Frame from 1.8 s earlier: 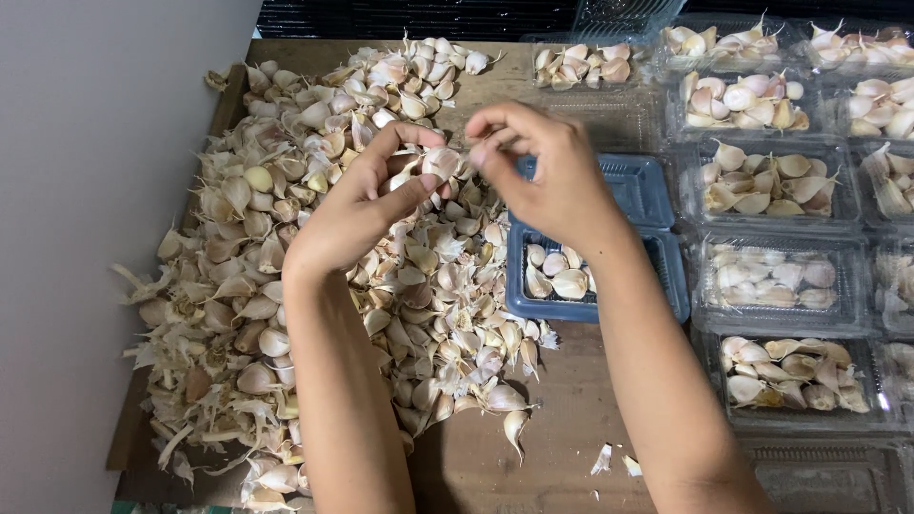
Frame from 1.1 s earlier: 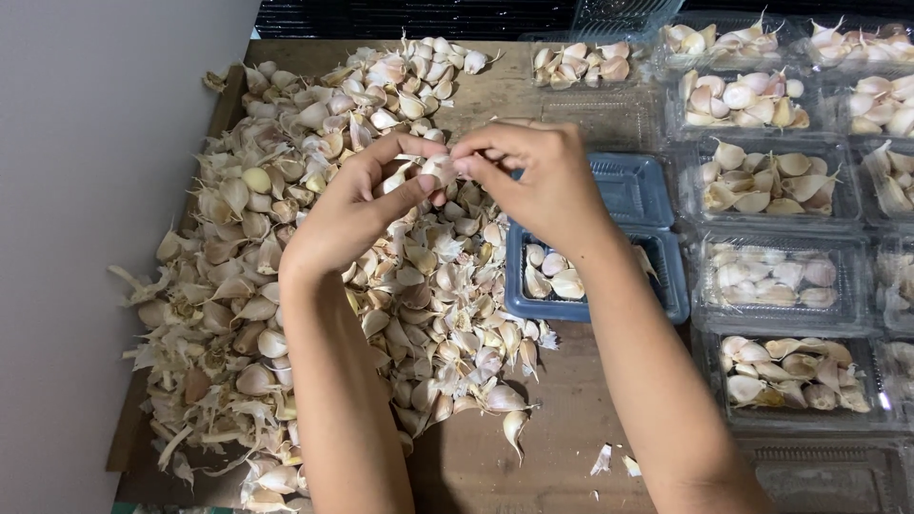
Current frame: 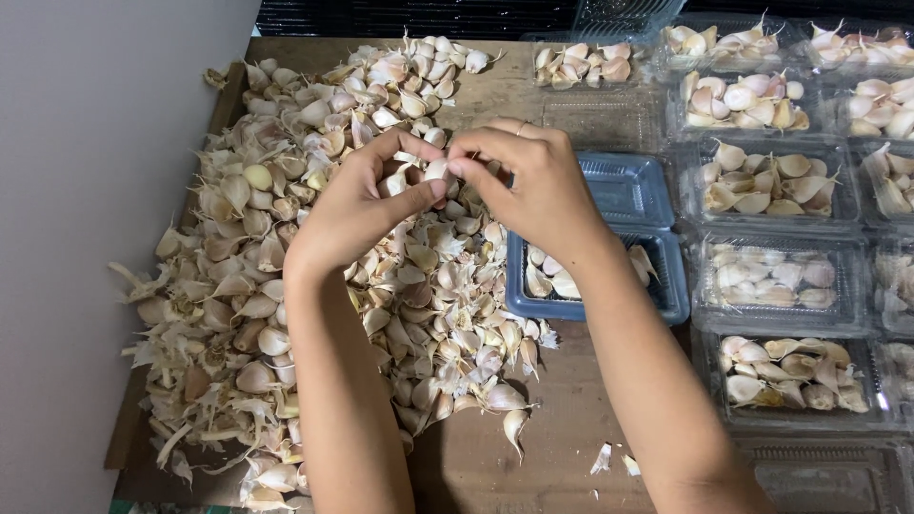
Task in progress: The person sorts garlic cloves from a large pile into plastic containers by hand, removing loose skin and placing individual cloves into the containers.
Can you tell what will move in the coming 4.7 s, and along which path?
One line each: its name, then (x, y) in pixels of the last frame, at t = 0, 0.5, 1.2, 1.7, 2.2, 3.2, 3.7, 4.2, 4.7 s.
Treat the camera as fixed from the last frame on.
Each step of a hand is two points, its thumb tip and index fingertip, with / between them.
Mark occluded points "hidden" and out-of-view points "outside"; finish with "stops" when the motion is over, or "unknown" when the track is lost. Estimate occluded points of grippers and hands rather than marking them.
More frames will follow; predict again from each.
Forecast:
plump pinkish garlic clove: (437, 171) (437, 169) (445, 177) (444, 173) (434, 176) (631, 275) stops
left hand: (442, 188)/(446, 149) (437, 190)/(445, 150) (454, 199)/(462, 161) (435, 181)/(457, 153) (418, 159)/(435, 191) (589, 262)/(603, 222) (561, 281)/(575, 261) (545, 285)/(553, 280) (548, 284)/(559, 281)
right hand: (460, 160)/(447, 156) (471, 173)/(457, 168) (472, 175)/(484, 189) (482, 162)/(492, 182) (463, 181)/(456, 182) (639, 256)/(635, 242) (625, 284)/(608, 257) (617, 288)/(611, 283) (622, 293)/(624, 294)

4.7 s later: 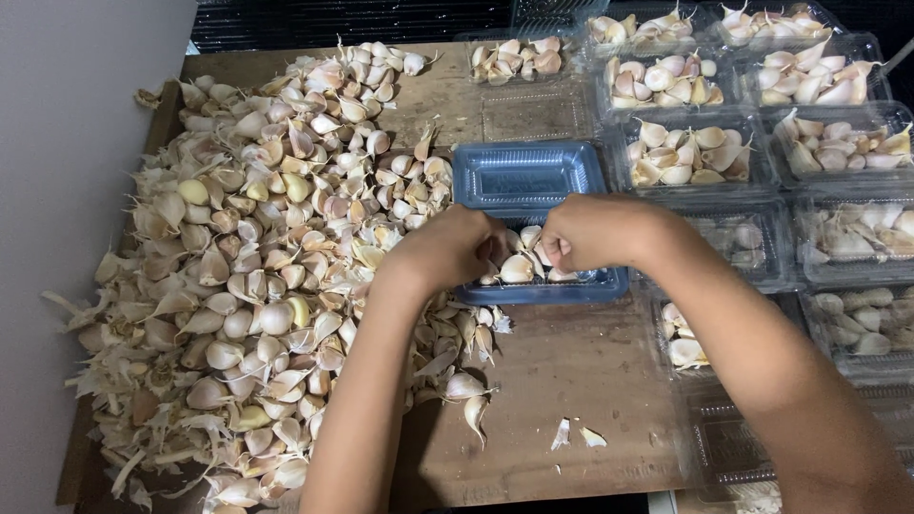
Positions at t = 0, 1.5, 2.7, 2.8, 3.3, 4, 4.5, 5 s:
left hand: (491, 267)/(503, 264) (340, 242)/(339, 227) (390, 253)/(378, 233) (385, 251)/(375, 241) (364, 273)/(377, 257) (349, 243)/(371, 222) (343, 242)/(373, 219) (346, 220)/(362, 211)
right hand: (563, 269)/(566, 270) (386, 220)/(370, 209) (418, 279)/(426, 271) (421, 274)/(421, 263) (419, 279)/(416, 268) (403, 239)/(380, 224) (416, 224)/(383, 205) (408, 219)/(376, 206)

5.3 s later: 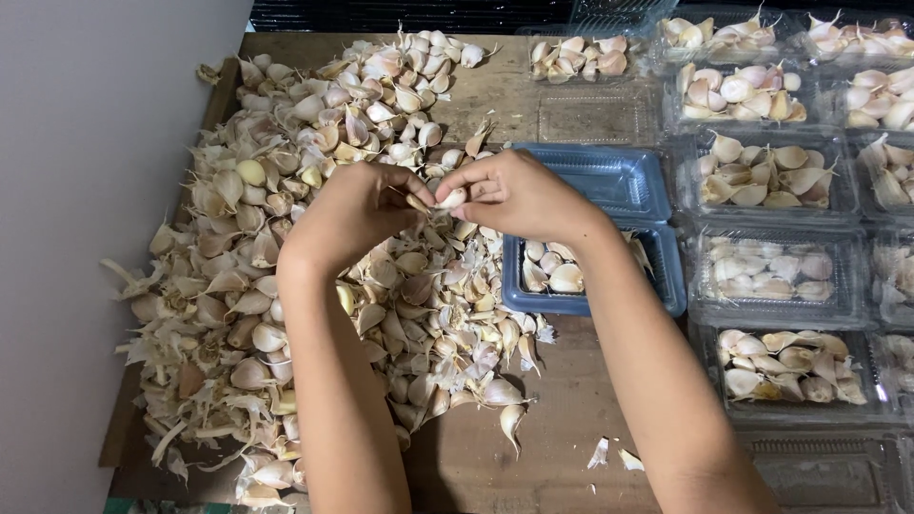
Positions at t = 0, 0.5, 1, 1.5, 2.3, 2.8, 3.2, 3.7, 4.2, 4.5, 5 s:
small white garlic clove: (451, 198) (446, 191) (447, 188) (450, 176) (446, 173) (451, 168) (455, 164) (450, 158) stops
small tan garlic clove: (416, 203) (413, 198) (416, 189) (419, 179) (420, 180) (420, 173) (422, 176) (424, 169) (413, 170) stops
left hand: (418, 227)/(434, 207) (419, 227)/(439, 193) (435, 214)/(445, 200) (445, 192)/(447, 187) (448, 200)/(442, 203) (454, 195)/(450, 186) (457, 195)/(464, 174) (457, 188)/(459, 147) (446, 181)/(445, 162) (440, 184)/(448, 163) (438, 193)/(434, 174)
right hand: (458, 213)/(431, 197) (457, 200)/(442, 189) (455, 199)/(440, 186) (453, 170)/(443, 163) (448, 172)/(430, 167) (448, 160)/(436, 170) (461, 150)/(450, 159) (453, 151)/(448, 141) (450, 154)/(452, 130) (459, 135)/(462, 123) (461, 155)/(450, 153)

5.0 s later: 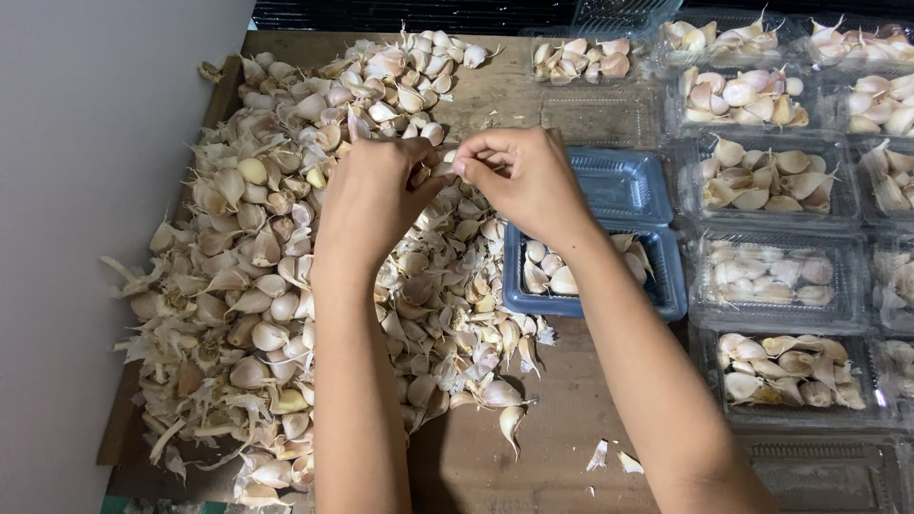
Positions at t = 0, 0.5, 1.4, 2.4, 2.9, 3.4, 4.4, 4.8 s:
left hand: (439, 198)/(435, 179) (441, 193)/(437, 178) (452, 187)/(451, 177) (457, 182)/(469, 138) (431, 182)/(447, 122) (425, 192)/(439, 153) (590, 255)/(616, 219) (564, 285)/(582, 252)
right hand: (463, 160)/(452, 158) (464, 167)/(451, 155) (471, 155)/(453, 155) (462, 164)/(452, 150) (455, 174)/(439, 152) (443, 190)/(429, 160) (646, 248)/(632, 252) (601, 273)/(606, 274)

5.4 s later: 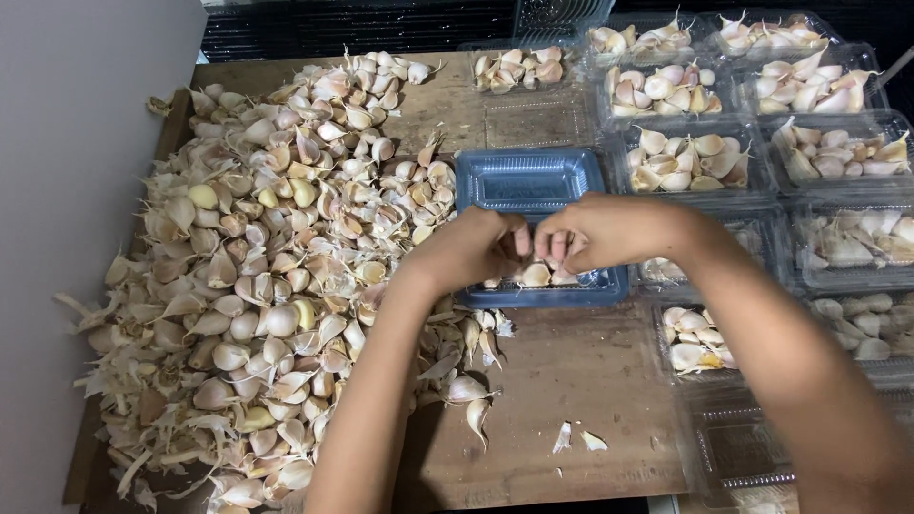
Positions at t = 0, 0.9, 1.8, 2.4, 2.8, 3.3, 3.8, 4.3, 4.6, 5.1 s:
left hand: (516, 275)/(525, 257) (513, 308)/(520, 279) (522, 301)/(525, 289) (515, 303)/(515, 286) (519, 309)/(517, 294) (523, 311)/(517, 292) (524, 299)/(515, 293) (516, 300)/(518, 284) (506, 299)/(510, 282) (464, 297)/(499, 233)
right hand: (564, 269)/(545, 259) (560, 308)/(555, 288) (554, 307)/(552, 295) (553, 303)/(556, 296) (557, 304)/(556, 296) (552, 303)/(554, 300) (559, 299)/(572, 299) (569, 281)/(574, 294) (601, 303)/(542, 280) (611, 281)/(555, 264)

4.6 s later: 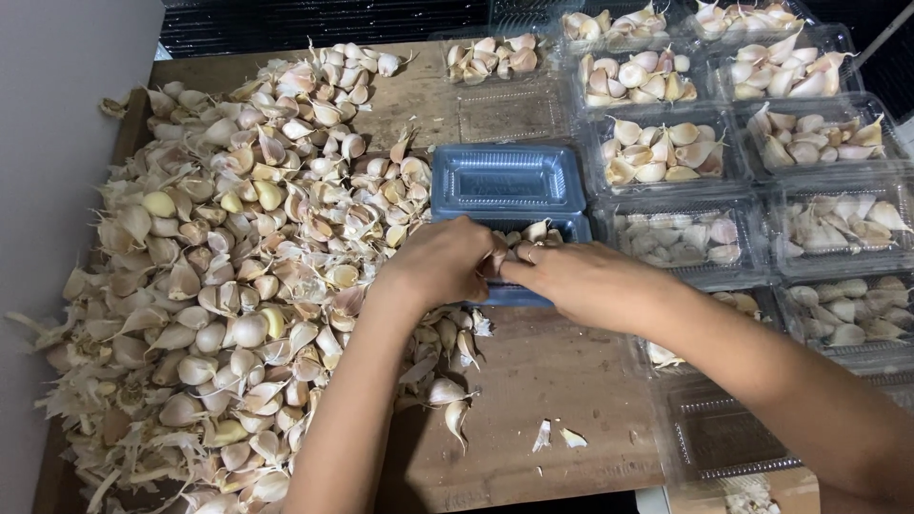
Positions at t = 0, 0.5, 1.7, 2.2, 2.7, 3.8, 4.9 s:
clear plastic clamshell container: (511, 221) (508, 219) (511, 217) (509, 215) (500, 218) (489, 154) (392, 110)
plump pinkish garlic clove: hidden hidden (549, 252) (550, 247) hidden (539, 192) (435, 179)
left hand: (479, 300)/(484, 282) (435, 301)/(470, 232) (433, 242)/(446, 203) (446, 234)/(444, 193) (436, 247)/(438, 210) (402, 188)/(390, 117) (262, 178)/(358, 100)
right hand: (575, 302)/(516, 280) (584, 279)/(528, 263) (560, 299)/(548, 261) (572, 295)/(576, 298) (590, 279)/(547, 263) (586, 216)/(563, 198) (484, 191)/(467, 188)

